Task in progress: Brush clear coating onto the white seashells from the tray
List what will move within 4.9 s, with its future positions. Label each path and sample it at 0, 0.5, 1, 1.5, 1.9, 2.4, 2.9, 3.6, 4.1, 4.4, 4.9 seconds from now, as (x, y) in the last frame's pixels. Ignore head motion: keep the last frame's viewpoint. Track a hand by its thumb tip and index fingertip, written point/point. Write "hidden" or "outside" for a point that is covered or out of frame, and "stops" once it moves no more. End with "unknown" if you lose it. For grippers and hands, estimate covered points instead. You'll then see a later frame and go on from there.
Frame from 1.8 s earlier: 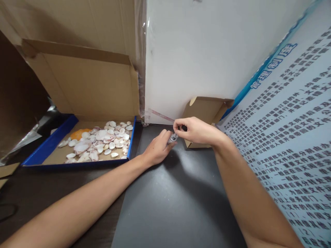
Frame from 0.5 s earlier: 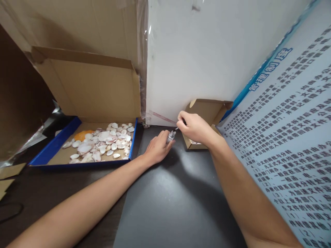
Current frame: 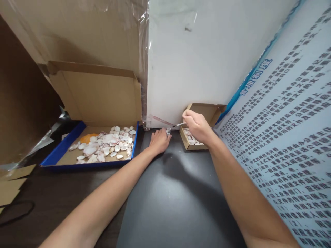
black cap with applicator brush: (184, 123) (182, 141) (175, 158) (171, 161) (171, 164) (173, 163) (173, 164) (173, 162) (171, 164) (170, 164) (174, 159)
left hand: (171, 136)/(167, 135) (163, 155)/(164, 151) (162, 163)/(160, 162) (162, 163)/(159, 162) (162, 163)/(159, 165) (161, 164)/(158, 167) (160, 163)/(157, 168) (162, 161)/(157, 164) (162, 162)/(159, 164) (159, 158)/(159, 164) (162, 160)/(159, 164)
right hand: (186, 117)/(188, 123) (183, 134)/(186, 142) (177, 151)/(178, 160) (173, 158)/(175, 166) (172, 159)/(175, 168) (171, 161)/(177, 170) (172, 160)/(178, 173) (174, 161)/(178, 170) (170, 165)/(173, 172) (169, 165)/(173, 172) (171, 164)/(174, 169)

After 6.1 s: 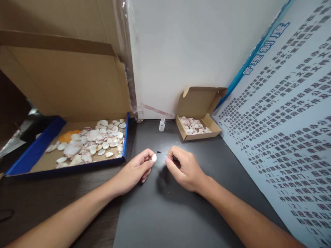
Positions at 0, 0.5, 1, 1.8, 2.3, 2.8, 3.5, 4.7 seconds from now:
black cap with applicator brush: (169, 156) (166, 160) (170, 155) (169, 156) (169, 154) (166, 152) (170, 147) (169, 148)
small white seashell: (154, 158) (154, 158) (153, 157) (154, 157) (154, 156) (155, 144) (157, 142) (158, 144)
left hand: (155, 159)/(154, 163) (156, 159)/(154, 163) (156, 158)/(153, 162) (156, 157)/(154, 163) (156, 157)/(153, 159) (157, 146)/(154, 147) (159, 143)/(158, 145) (160, 146)/(158, 147)
right hand: (166, 162)/(171, 166) (165, 166)/(169, 170) (168, 162)/(173, 166) (167, 162)/(172, 165) (169, 157)/(170, 164) (166, 153)/(164, 161) (168, 147)/(168, 155) (166, 149)/(170, 158)

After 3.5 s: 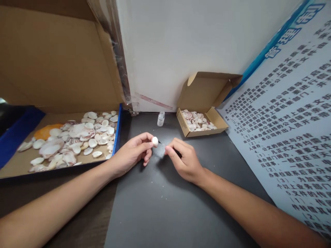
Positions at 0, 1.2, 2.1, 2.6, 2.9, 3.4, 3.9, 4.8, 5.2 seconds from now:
black cap with applicator brush: (169, 147) (169, 149) (164, 152) (165, 153) (168, 150) (165, 153) (167, 147) (168, 147) (165, 153)
right hand: (167, 147)/(167, 157) (165, 150)/(170, 161) (161, 159)/(166, 165) (162, 160)/(167, 167) (164, 157)/(168, 165) (162, 158)/(167, 164) (162, 156)/(166, 162) (164, 152)/(171, 163) (162, 157)/(167, 166)

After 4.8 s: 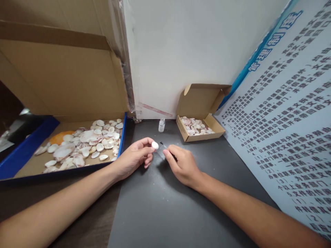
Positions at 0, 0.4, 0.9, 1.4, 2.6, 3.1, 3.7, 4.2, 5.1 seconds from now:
black cap with applicator brush: (169, 149) (166, 155) (167, 155) (167, 155) (177, 158) (171, 154) stops
left hand: (158, 149)/(155, 148) (157, 151)/(154, 149) (159, 149)/(155, 149) (160, 148)/(155, 150) (163, 153)/(156, 155) (160, 152)/(156, 151) stops
right hand: (165, 153)/(171, 164) (163, 158)/(168, 167) (164, 158)/(171, 167) (164, 160)/(169, 169) (182, 159)/(180, 158) (177, 157)/(175, 152) (174, 157)/(172, 155) stops

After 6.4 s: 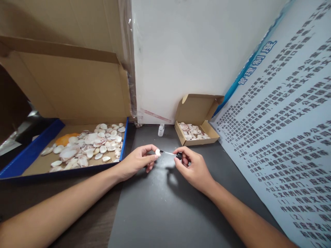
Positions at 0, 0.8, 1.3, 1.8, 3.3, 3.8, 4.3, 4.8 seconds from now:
black cap with applicator brush: (173, 154) (175, 159) (172, 155) (173, 155) (174, 156) (174, 157) (172, 160) (173, 157)

